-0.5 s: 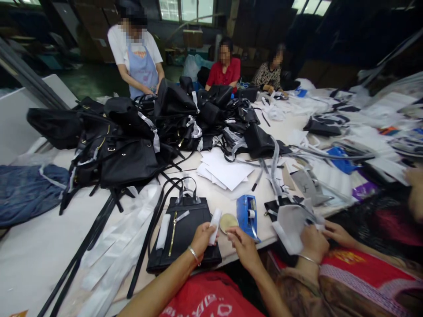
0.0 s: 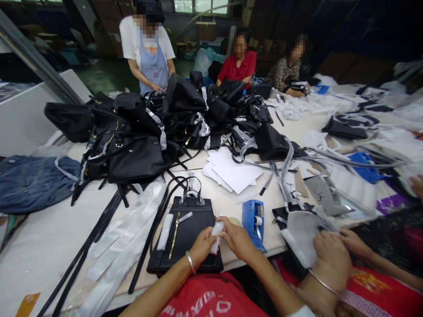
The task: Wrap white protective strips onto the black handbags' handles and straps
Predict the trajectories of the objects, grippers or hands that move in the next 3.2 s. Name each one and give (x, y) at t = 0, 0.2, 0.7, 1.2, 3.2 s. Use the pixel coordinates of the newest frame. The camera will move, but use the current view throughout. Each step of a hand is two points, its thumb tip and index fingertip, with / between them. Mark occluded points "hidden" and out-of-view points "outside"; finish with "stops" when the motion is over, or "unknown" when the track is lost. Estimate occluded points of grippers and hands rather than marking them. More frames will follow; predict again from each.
black handbag with gold zipper and straps: (186, 233) (186, 233) (186, 233) (186, 233) (206, 234)
left hand: (219, 236)/(220, 237) (219, 236)/(220, 238) (215, 219)/(221, 229) (214, 219)/(219, 230) (162, 249)/(166, 236)
right hand: (223, 233)/(218, 225) (225, 231)/(222, 217) (222, 225)/(225, 212) (222, 224)/(214, 214) unknown

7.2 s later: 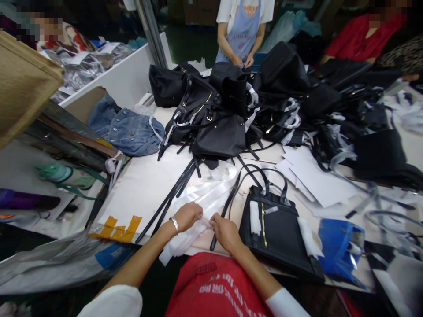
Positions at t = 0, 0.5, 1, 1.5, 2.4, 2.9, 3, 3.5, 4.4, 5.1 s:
long translucent white strap sleeve: (189, 234) (187, 235) (188, 233) (186, 233) (185, 232) (187, 233) (188, 231) (189, 229) (201, 222) (216, 212)
left hand: (201, 217)/(202, 219) (210, 217)/(211, 218) (213, 220)/(215, 217) (209, 217)/(207, 218) (204, 213)/(203, 216) (210, 212)/(209, 213) (211, 212)/(212, 209) (216, 210)/(214, 208) (228, 200)/(228, 203) (242, 189)/(242, 192)
right hand: (213, 222)/(212, 223) (217, 218)/(218, 220) (217, 217)/(218, 225) (220, 219)/(218, 226) (226, 217)/(231, 221) (225, 205)/(227, 209) (224, 205)/(227, 209) (227, 203)/(230, 208) (244, 197)/(245, 196) (250, 190)/(247, 192)

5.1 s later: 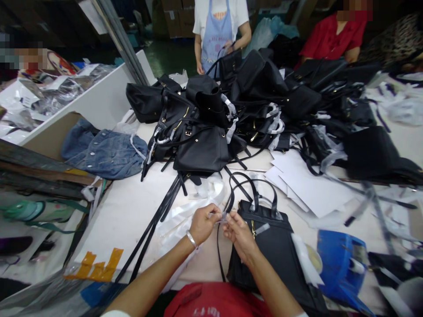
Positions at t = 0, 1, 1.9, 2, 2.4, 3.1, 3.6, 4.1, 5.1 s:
long translucent white strap sleeve: (192, 247) (188, 244) (205, 224) stops
long translucent white strap sleeve: hidden (163, 265) (191, 257) (190, 254) (190, 254) (170, 272) (175, 271) (173, 272) (164, 279)
left hand: (221, 215)/(221, 218) (163, 241)/(162, 247) (189, 252)/(187, 254) (186, 249)/(183, 253) (187, 250)/(186, 252) (203, 258)/(200, 256) (204, 253)/(201, 255) (204, 243)/(202, 251) (192, 255)/(194, 254)
right hand: (229, 216)/(228, 217) (211, 218)/(214, 219) (196, 256)/(202, 264) (196, 259)/(202, 256) (193, 254)/(196, 259) (205, 253)/(206, 256) (214, 252)/(213, 251) unknown

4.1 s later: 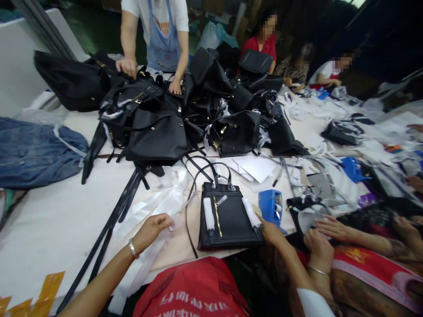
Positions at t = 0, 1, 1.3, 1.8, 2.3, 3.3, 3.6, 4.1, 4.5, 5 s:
long translucent white strap sleeve: (142, 262) (132, 273) (134, 272) (133, 272) (131, 273) (141, 267) (144, 263) (146, 259) (149, 254) (145, 255)
left hand: (172, 222)/(171, 230) (161, 236)/(162, 235) (165, 240)/(165, 239) (157, 237)/(157, 237) (156, 235)/(158, 234) (167, 229)/(163, 231) (170, 228)/(167, 231) (174, 222)/(174, 228) (176, 218)/(177, 224) (179, 212)/(179, 216)

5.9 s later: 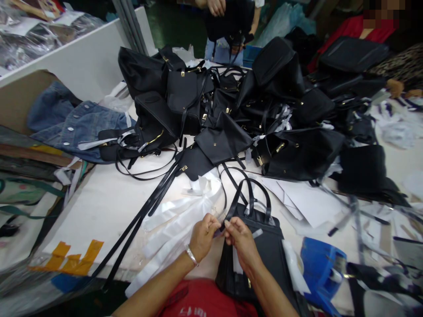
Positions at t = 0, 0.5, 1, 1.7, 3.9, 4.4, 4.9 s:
black handbag with gold zipper and straps: (259, 261) (259, 261) (259, 261) (259, 261) (283, 302) (265, 289) (265, 274)
long translucent white strap sleeve: (185, 233) (185, 233) (185, 233) (185, 233) outside outside outside
long translucent white strap sleeve: (171, 262) (175, 254) (185, 246) (183, 238) outside outside outside
left hand: (218, 222)/(217, 228) (222, 216)/(222, 221) (223, 215)/(222, 213) (199, 205)/(197, 200) (202, 216)/(195, 198) outside unknown
right hand: (229, 222)/(229, 229) (226, 225)/(221, 216) (234, 222)/(232, 222) (229, 220)/(225, 218) outside outside outside

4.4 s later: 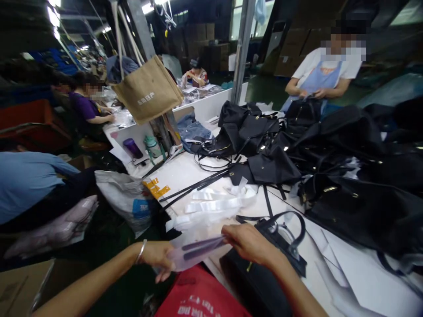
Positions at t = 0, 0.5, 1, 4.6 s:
black handbag with gold zipper and straps: (261, 269) (262, 270) (253, 263) (276, 248)
long translucent white strap sleeve: (192, 247) (177, 253) (208, 227) (270, 233)
long translucent white strap sleeve: (189, 259) (177, 264) (209, 242) (256, 246)
right hand: (229, 241)/(228, 243) (223, 251)/(220, 250) (222, 241)/(221, 230) (267, 245)/(263, 245)

